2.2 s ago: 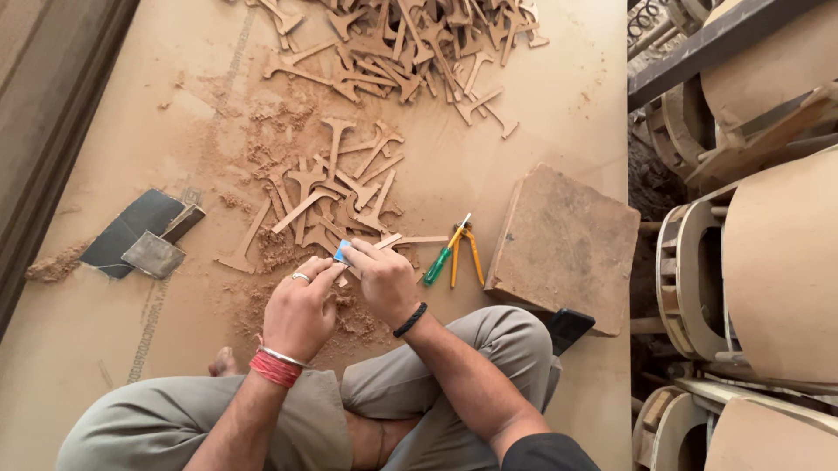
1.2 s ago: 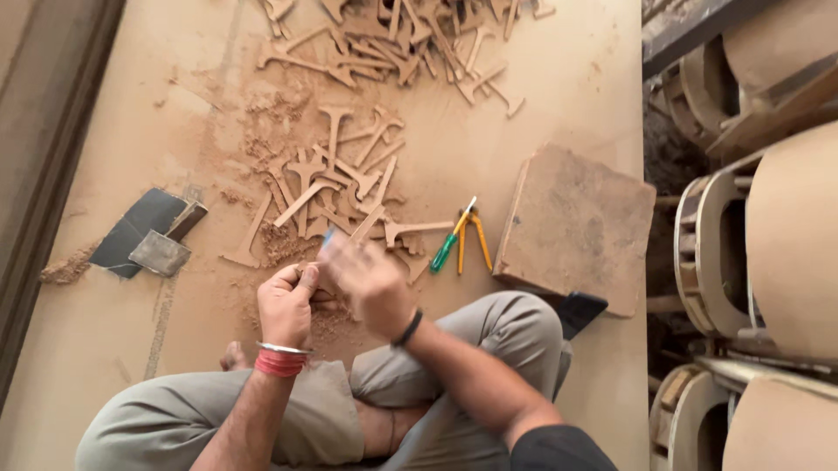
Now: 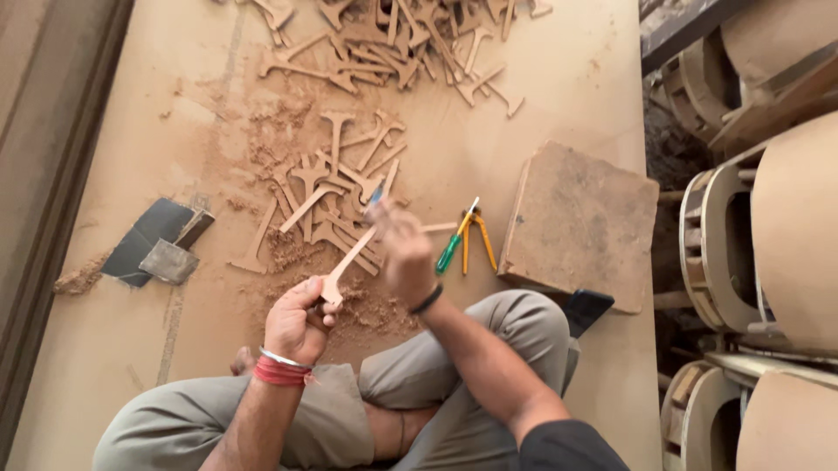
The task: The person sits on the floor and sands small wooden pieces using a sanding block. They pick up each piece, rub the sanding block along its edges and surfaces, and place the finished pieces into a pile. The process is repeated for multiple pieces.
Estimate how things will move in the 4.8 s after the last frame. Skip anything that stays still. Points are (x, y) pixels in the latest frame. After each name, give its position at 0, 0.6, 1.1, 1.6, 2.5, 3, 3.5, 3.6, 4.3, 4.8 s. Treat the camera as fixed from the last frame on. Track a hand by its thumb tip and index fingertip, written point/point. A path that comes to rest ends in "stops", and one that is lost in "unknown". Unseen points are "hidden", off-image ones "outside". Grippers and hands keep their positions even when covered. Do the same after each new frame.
blue-tipped sanding block: (378, 200) (380, 205) (338, 247) (358, 237) (374, 220) (379, 205) (382, 207) (389, 202) (340, 243) (318, 293)
T-shaped wooden piece: (348, 260) (351, 261) (361, 243) (357, 255) (352, 261) (352, 257) (360, 279) (335, 269) (291, 263) (286, 262)
left hand: (315, 276)/(329, 278) (319, 278)/(333, 281) (319, 276)/(329, 277) (325, 271)/(329, 260) (331, 282)/(332, 292) (324, 278)/(329, 280) (358, 324)/(361, 287) (360, 315)/(356, 290) (308, 260)/(315, 258) (303, 259)/(309, 255)
right hand: (382, 237)/(368, 212) (380, 230)/(360, 209) (356, 261)/(334, 239) (369, 259)/(351, 239) (379, 252)/(361, 227) (389, 242)/(368, 214) (387, 225)/(374, 203) (391, 226)/(381, 206) (346, 290)/(328, 268) (347, 288)/(326, 267)

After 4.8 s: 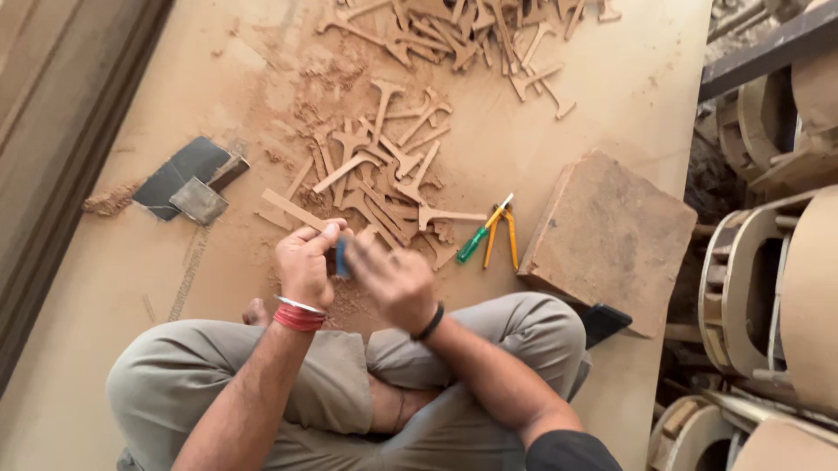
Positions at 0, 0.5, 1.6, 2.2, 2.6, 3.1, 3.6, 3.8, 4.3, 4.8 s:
blue-tipped sanding block: (346, 258) (377, 216) (348, 251) (362, 239) (373, 230) (349, 266) (401, 201) (387, 225) (372, 230) (344, 271)
T-shaped wooden piece: (316, 222) (320, 224) (314, 229) (319, 221) (321, 223) (319, 233) (340, 243) (342, 239) (322, 227) (325, 227)
left hand: (333, 223)/(339, 219) (338, 226)/(345, 225) (336, 224)/(340, 219) (338, 225)/(345, 220) (343, 229)/(349, 225) (333, 223)/(342, 220) (343, 234)/(356, 232) (345, 234)/(358, 229) (344, 231)/(351, 229) (344, 226)/(351, 223)
right hand: (375, 258)/(359, 233) (377, 248)/(369, 221) (369, 260)/(350, 237) (377, 246)/(364, 222) (396, 239)/(378, 214) (372, 268)/(352, 252) (413, 223)/(401, 203) (392, 241)/(388, 225) (390, 258)/(369, 238) (368, 273)/(344, 262)

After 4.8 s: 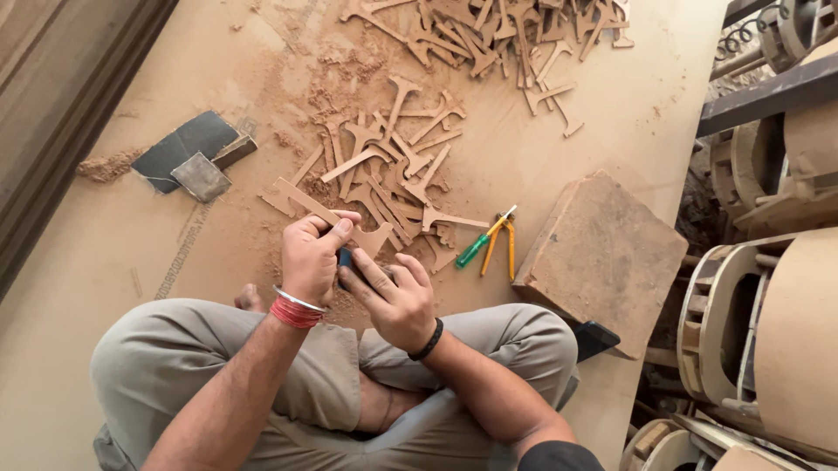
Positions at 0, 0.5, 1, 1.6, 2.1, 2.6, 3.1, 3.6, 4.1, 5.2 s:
blue-tipped sanding block: (348, 263) (387, 222) (372, 237) (376, 234) (411, 194) (367, 231) (401, 201) (424, 187) (446, 198) (483, 193)
T-shaped wooden piece: (330, 217) (328, 218) (329, 213) (347, 213) (383, 246) (394, 206) (377, 220) (375, 215) hidden hidden
left hand: (349, 217)/(357, 216) (347, 223)/(354, 223) (348, 222)/(357, 223) (364, 246)/(366, 215) (368, 258)/(383, 237) (354, 242)/(348, 216) (354, 235)/(346, 215) (346, 211)/(342, 191) outside (434, 175)/(422, 154)
right hand: (372, 267)/(350, 254) (386, 247)/(377, 227) (388, 251)/(370, 226) (387, 251)/(368, 215) (421, 211)/(405, 189) (385, 240)/(368, 215) (411, 215)/(393, 191) (421, 206)/(418, 174) (453, 202)/(439, 171) (486, 206)/(486, 170)

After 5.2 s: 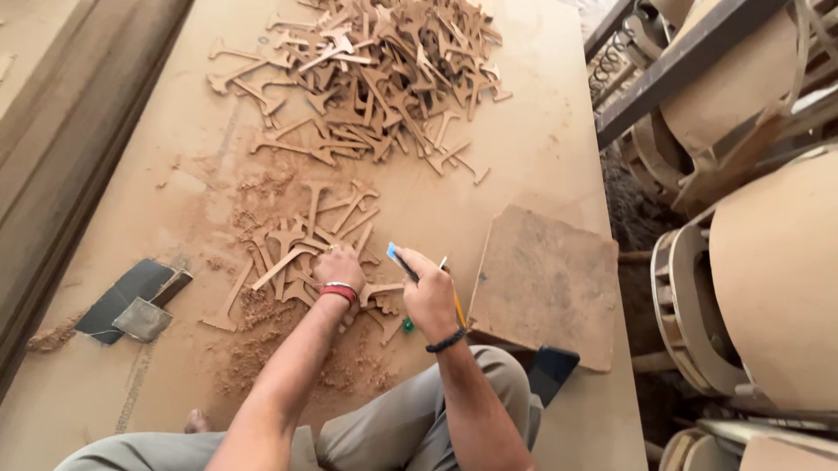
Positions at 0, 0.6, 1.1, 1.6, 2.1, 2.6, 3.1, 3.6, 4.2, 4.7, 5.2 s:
blue-tipped sanding block: (401, 260) (346, 275) (305, 305) (342, 270) (301, 315) (328, 295) (326, 283) (335, 267) (335, 273) (348, 259) (295, 313)
T-shaped wooden piece: (360, 243) (335, 298) (311, 311) (314, 316) (329, 305) (327, 305) (315, 314) (313, 313) (314, 323) (318, 313) (318, 303)
left hand: (364, 256)/(349, 242) (336, 294)/(335, 291) (306, 323)/(307, 303) (291, 316)/(297, 304) (289, 323)/(300, 314) (299, 343)/(292, 310) (300, 326)/(300, 321) (293, 316)/(300, 315) (285, 321)/(298, 322) stops
right hand: (407, 271)/(396, 240) (358, 286)/(336, 254) (293, 330)/(282, 289) (341, 287)/(324, 256) (324, 329)/(300, 305) (345, 299)/(328, 278) (340, 295)/(321, 269) (342, 307)/(320, 272) (342, 294)/(320, 269) (346, 292)/(327, 266) (321, 314)/(284, 303)

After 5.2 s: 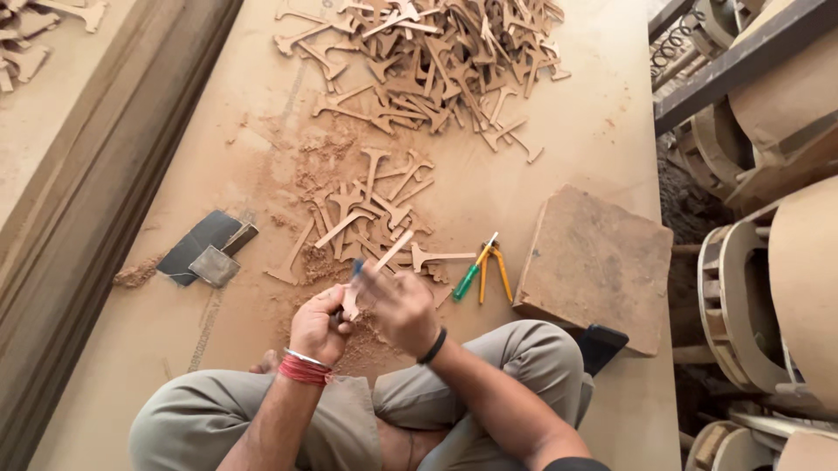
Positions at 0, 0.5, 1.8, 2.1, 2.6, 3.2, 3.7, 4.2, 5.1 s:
blue-tipped sanding block: (360, 272) (381, 250) (394, 237) (409, 226) (362, 269) (358, 270) (355, 283) (360, 276) (342, 309)
T-shaped wooden piece: (377, 266) (371, 277) (373, 277) (376, 277) (367, 291) (316, 273) (319, 274) stops
left hand: (339, 276)/(354, 278) (341, 283)/(355, 285) (340, 283)/(349, 285) (339, 281)/(349, 282) (385, 320)/(379, 269) (342, 257)/(358, 272) (343, 262)/(361, 273) stops
right hand: (383, 276)/(352, 262) (393, 262)/(365, 241) (401, 261)/(383, 236) (405, 256)/(392, 233) (379, 282)/(364, 258) (370, 294)/(350, 275) (368, 298)/(353, 277) (374, 300)/(355, 281) (364, 311)/(342, 298)

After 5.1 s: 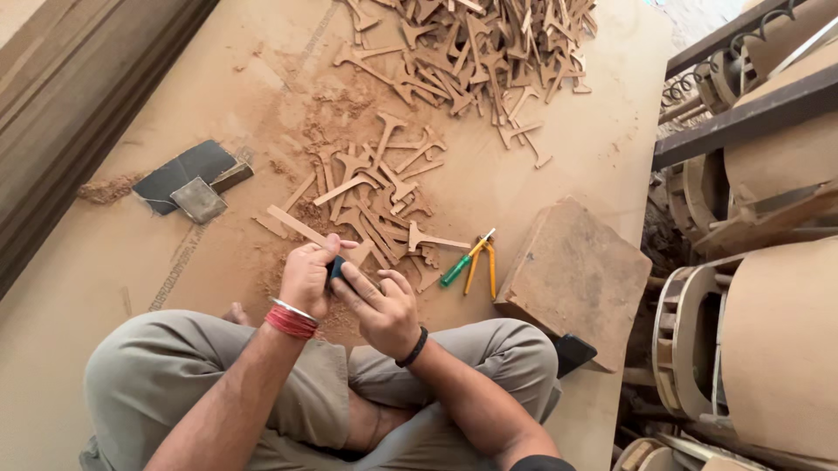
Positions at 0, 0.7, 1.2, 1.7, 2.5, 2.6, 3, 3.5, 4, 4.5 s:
blue-tipped sanding block: (338, 272) (349, 242) (345, 250) (458, 253) (388, 233) (410, 220) (369, 238) (353, 262) (370, 249) (339, 278)
T-shaped wooden piece: (317, 237) (306, 233) (308, 228) (322, 231) (312, 232) (314, 231) (325, 232) (334, 244) stops
left hand: (337, 226)/(355, 239) (334, 221)/(343, 216) (333, 218)/(341, 214) (338, 219)/(346, 216) (328, 224)/(335, 220) (331, 223)/(336, 221) (344, 230)/(352, 229) (341, 231)/(354, 230) (344, 231)/(360, 232) (345, 237)/(362, 230)
right hand: (360, 278)/(341, 261) (362, 270)/(348, 241) (362, 270)/(344, 249) (462, 268)/(562, 253) (395, 263)/(379, 236) (400, 258)/(386, 231) (374, 266)/(359, 245) (368, 269)/(349, 258) (368, 269)/(358, 252) (363, 280)/(348, 265)

